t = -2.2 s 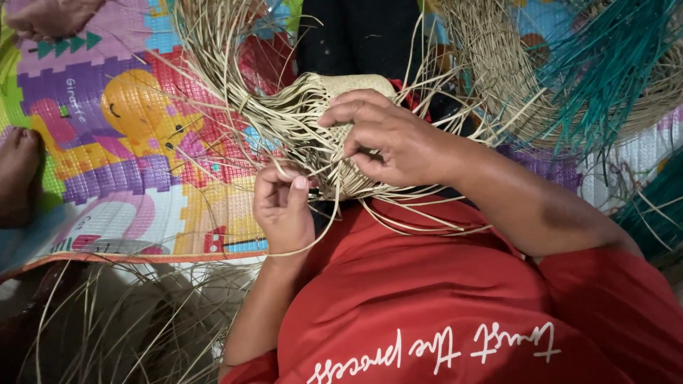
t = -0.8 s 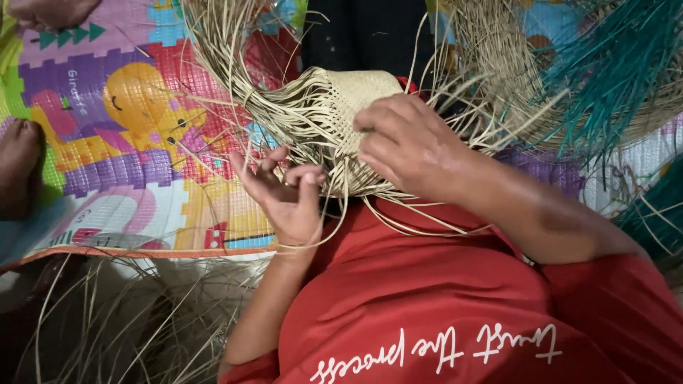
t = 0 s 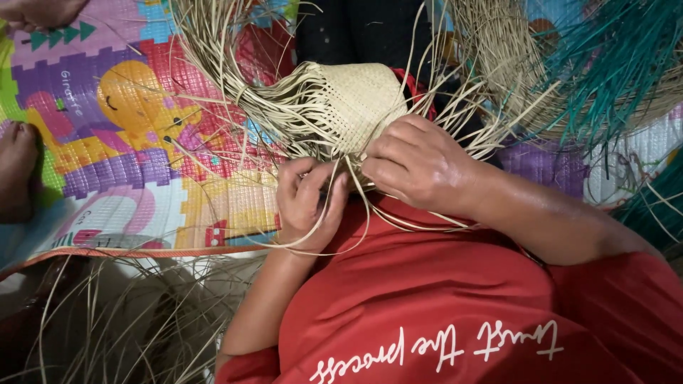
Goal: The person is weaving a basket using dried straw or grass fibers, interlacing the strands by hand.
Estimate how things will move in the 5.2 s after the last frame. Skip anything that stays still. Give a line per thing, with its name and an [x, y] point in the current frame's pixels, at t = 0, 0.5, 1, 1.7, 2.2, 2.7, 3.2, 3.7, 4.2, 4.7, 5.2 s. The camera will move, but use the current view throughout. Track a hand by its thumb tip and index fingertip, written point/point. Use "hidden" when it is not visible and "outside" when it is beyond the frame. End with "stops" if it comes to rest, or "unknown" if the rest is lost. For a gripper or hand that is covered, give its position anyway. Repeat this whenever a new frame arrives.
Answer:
left hand: [342, 177]/[335, 163] [341, 166]/[326, 152] [343, 166]/[335, 160] [340, 158]/[336, 154] [341, 162]/[336, 155] [347, 160]/[336, 153] [337, 151]/[333, 157] [334, 149]/[334, 149] [338, 156]/[338, 156] [336, 156]/[333, 154] [333, 148]/[331, 149]
right hand: [364, 172]/[367, 164] [365, 172]/[367, 164] [368, 168]/[374, 160] [349, 148]/[344, 142] [355, 154]/[368, 146] [357, 157]/[345, 152] [355, 143]/[348, 144] [352, 153]/[341, 150] [337, 145]/[336, 139] [345, 145]/[363, 149] [436, 47]/[449, 63]

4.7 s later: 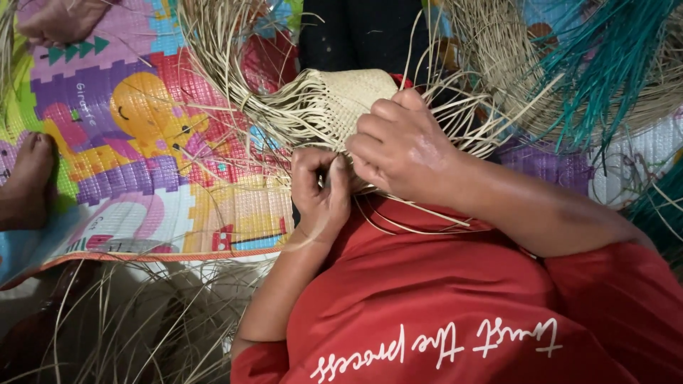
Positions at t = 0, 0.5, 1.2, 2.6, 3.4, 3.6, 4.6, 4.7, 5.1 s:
left hand: [338, 158]/[335, 156] [335, 150]/[334, 151] [342, 158]/[334, 157] [326, 148]/[320, 151] [332, 151]/[334, 141] [333, 152]/[333, 148] [334, 148]/[333, 143] [333, 147]/[335, 144] [320, 149]/[330, 148]
right hand: [346, 147]/[364, 151] [433, 51]/[447, 66] [360, 129]/[363, 134] [340, 140]/[336, 133] [335, 146]/[336, 137] [330, 146]/[334, 138] [353, 161]/[322, 108] [347, 168]/[328, 137] [342, 146]/[334, 142]

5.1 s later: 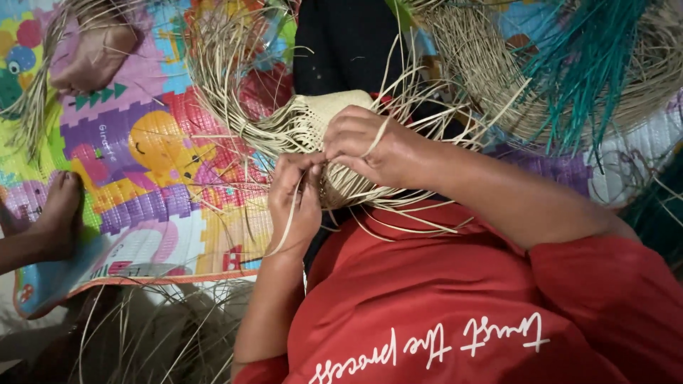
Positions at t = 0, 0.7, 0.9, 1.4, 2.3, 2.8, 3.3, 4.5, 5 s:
left hand: [314, 164]/[323, 163] [329, 164]/[326, 161] [319, 160]/[323, 162] [321, 158]/[316, 164] [322, 168]/[322, 166] [312, 168]/[319, 159] [318, 149]/[317, 159] [293, 213]/[223, 195] [334, 162]/[322, 165]
right hand: [335, 161]/[326, 157] [334, 157]/[329, 158] [329, 153]/[334, 152] [422, 68]/[415, 68] [338, 161]/[331, 151] [337, 159]/[337, 153] stops

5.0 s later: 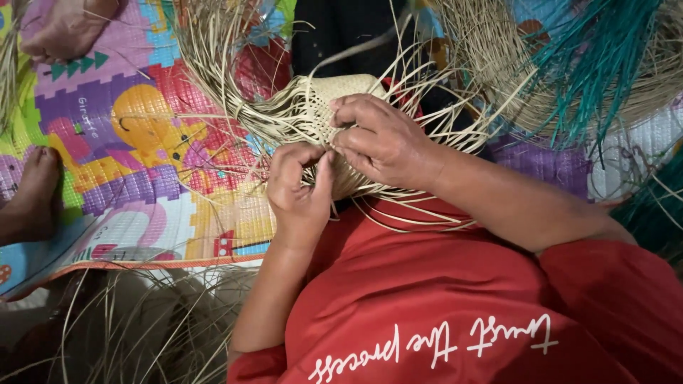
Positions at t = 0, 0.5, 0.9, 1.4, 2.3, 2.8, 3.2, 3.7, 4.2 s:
left hand: [331, 151]/[319, 154] [329, 154]/[329, 150] [325, 152]/[323, 150] [326, 154]/[332, 148] [326, 153]/[331, 151] [324, 152]/[323, 151] [327, 152]/[327, 147] stops
right hand: [336, 146]/[338, 144] [334, 146]/[337, 141] [336, 155]/[333, 153] [334, 158]/[332, 156] [337, 145]/[335, 140] [423, 95]/[426, 98] [508, 76]/[526, 66] [342, 146]/[357, 144] [513, 38]/[501, 30]

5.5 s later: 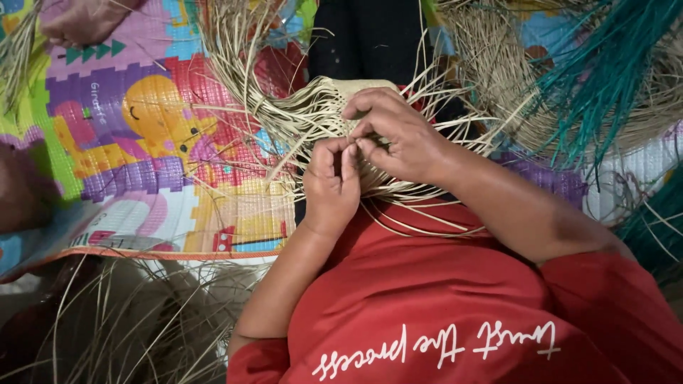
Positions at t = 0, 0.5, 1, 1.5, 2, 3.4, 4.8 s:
left hand: [351, 147]/[350, 142] [319, 154]/[327, 133] [330, 140]/[331, 137] [327, 142]/[326, 139] [334, 167]/[327, 170] [330, 181]/[317, 155] [333, 148]/[322, 128]
right hand: [357, 140]/[358, 138] [360, 140]/[357, 140] [356, 139]/[356, 139] [354, 140]/[354, 139] [354, 141]/[354, 138] [346, 142]/[346, 140] [348, 135]/[339, 135]

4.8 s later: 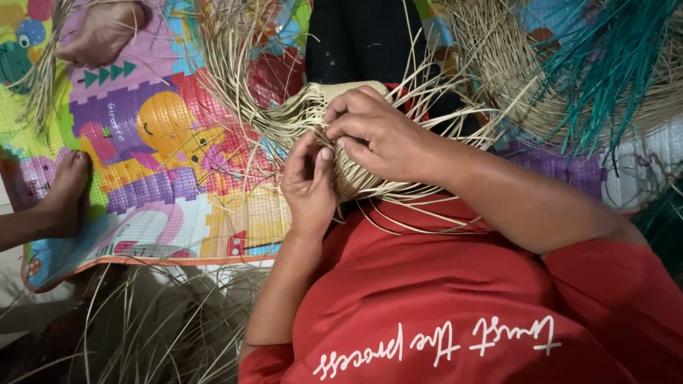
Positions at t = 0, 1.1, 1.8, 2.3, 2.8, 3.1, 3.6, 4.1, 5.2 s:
left hand: [328, 152]/[317, 133] [335, 152]/[322, 142] [332, 149]/[325, 149] [326, 146]/[320, 141] [325, 143]/[314, 137] [330, 143]/[322, 140] [332, 148]/[323, 145] [329, 148]/[328, 148] [329, 145]/[331, 150]
right hand: [340, 139]/[331, 139] [346, 127]/[334, 129] [324, 142]/[331, 138] [308, 140]/[315, 136] [284, 114]/[284, 106] [325, 143]/[319, 136] [330, 142]/[322, 135] [322, 140]/[328, 140] [337, 138]/[342, 129]

